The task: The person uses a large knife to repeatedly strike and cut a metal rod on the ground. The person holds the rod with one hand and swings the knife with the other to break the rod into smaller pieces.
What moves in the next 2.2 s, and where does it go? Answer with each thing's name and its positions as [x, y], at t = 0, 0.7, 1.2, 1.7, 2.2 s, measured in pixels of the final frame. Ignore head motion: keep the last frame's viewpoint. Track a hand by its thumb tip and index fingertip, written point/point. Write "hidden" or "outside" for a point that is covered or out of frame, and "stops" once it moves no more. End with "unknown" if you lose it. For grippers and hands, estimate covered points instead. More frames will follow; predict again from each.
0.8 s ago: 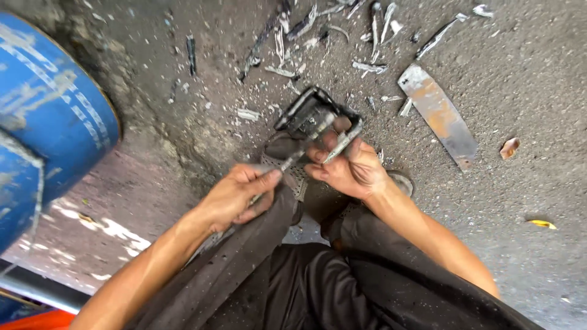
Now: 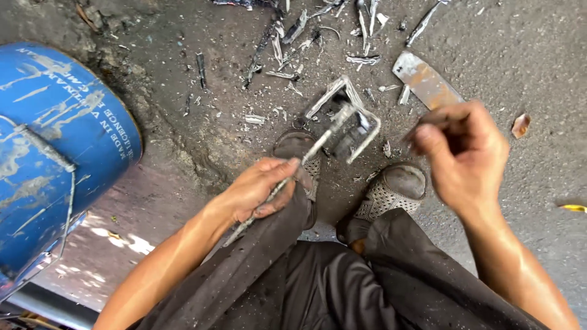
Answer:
long metal rod with bent frame head: [310, 153] [315, 173] [319, 163] [323, 175] [326, 172]
left hand: [293, 160]/[307, 186] [306, 176]/[281, 187] [306, 157]/[285, 161] [311, 173]/[286, 174] [316, 176]/[296, 181]
right hand: [418, 127]/[422, 120] [361, 177]/[352, 155] [351, 194]/[353, 196] [344, 208]/[349, 206] [352, 189]/[355, 181]

